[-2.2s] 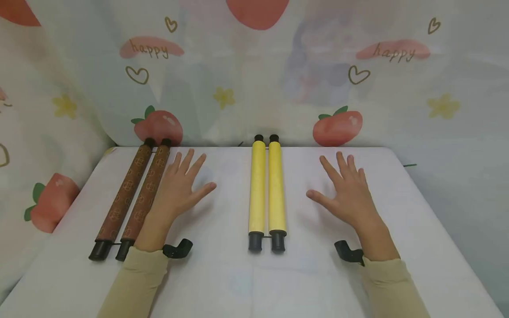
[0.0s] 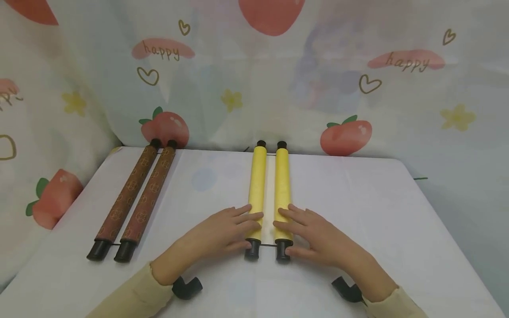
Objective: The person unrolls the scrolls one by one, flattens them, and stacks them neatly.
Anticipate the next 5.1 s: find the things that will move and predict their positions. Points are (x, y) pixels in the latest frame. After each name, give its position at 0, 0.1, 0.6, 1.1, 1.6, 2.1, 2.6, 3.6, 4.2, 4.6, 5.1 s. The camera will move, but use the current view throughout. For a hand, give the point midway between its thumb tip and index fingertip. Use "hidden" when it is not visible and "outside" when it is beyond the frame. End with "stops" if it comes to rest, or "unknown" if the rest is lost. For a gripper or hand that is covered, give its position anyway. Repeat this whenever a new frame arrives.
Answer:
left hand: (264, 236) (266, 238) (266, 235) (264, 234) (264, 234) (263, 234) (260, 232) (258, 232) (257, 231) stops
right hand: (289, 238) (289, 238) (292, 235) (292, 235) (296, 236) (296, 238) (298, 236) (298, 235) (301, 235) (300, 232) (303, 231)

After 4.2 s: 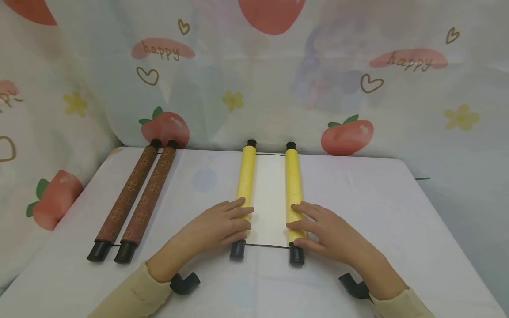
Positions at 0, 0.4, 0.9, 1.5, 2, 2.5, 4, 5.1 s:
left hand: (257, 232) (256, 232) (254, 232) (253, 231) (250, 229) (249, 231) (243, 229) (239, 225)
right hand: (301, 236) (300, 233) (304, 232) (304, 233) (305, 231) (306, 235) (311, 230) (318, 229)

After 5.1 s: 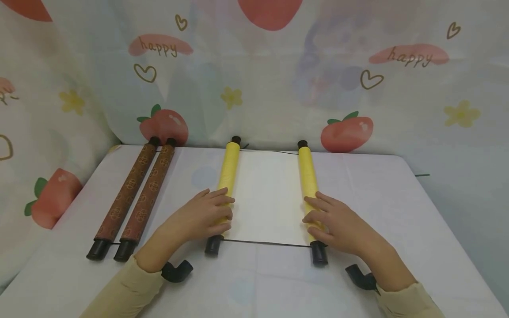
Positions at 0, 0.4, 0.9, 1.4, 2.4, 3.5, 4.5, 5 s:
left hand: (238, 223) (237, 222) (234, 220) (232, 218) (229, 219) (224, 219) (221, 219) (217, 214)
right hand: (317, 226) (318, 228) (319, 225) (325, 221) (328, 225) (331, 225) stops

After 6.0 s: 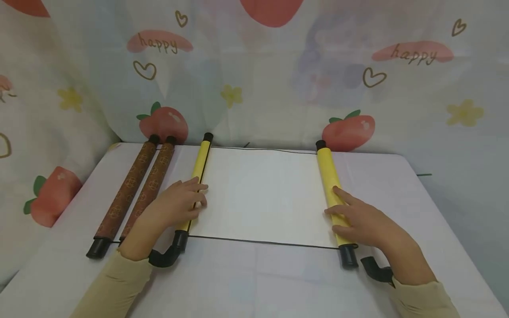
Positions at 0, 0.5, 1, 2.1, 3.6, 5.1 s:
left hand: (210, 207) (206, 206) (203, 207) (195, 208) (194, 209) (133, 180)
right hand: (339, 220) (339, 222) (345, 220) (355, 220) (373, 223) (188, 200)

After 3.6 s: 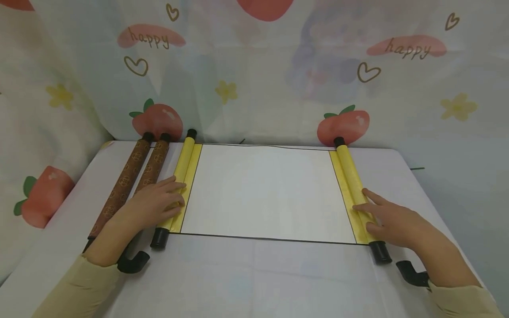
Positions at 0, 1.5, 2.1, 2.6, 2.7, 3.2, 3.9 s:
brown patterned scroll: (134, 189) (134, 189) (132, 191) (134, 190) (133, 191) (128, 190) (139, 175)
left hand: (190, 207) (127, 179) (132, 195) (137, 195) (138, 195) (132, 195) (145, 184)
right hand: (367, 218) (182, 198) (146, 191) (136, 196) (136, 196) (131, 200) (146, 187)

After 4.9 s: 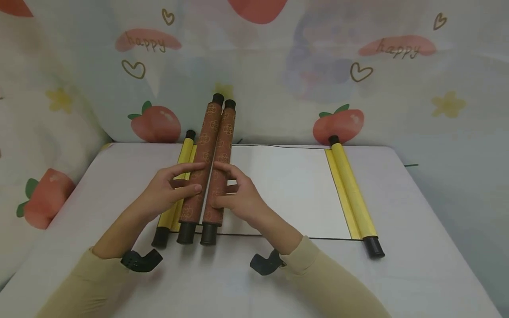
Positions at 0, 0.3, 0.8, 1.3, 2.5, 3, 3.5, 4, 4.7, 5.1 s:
brown patterned scroll: (212, 164) (229, 163) (250, 164) (251, 167) (256, 176) (257, 175) (258, 175) stops
left hand: (212, 175) (229, 173) (247, 173) (249, 177) (250, 186) (250, 185) (248, 184) stops
right hand: (223, 182) (244, 180) (265, 180) (265, 182) (276, 178) (276, 176) (282, 174) (283, 175) (287, 171) (289, 171)

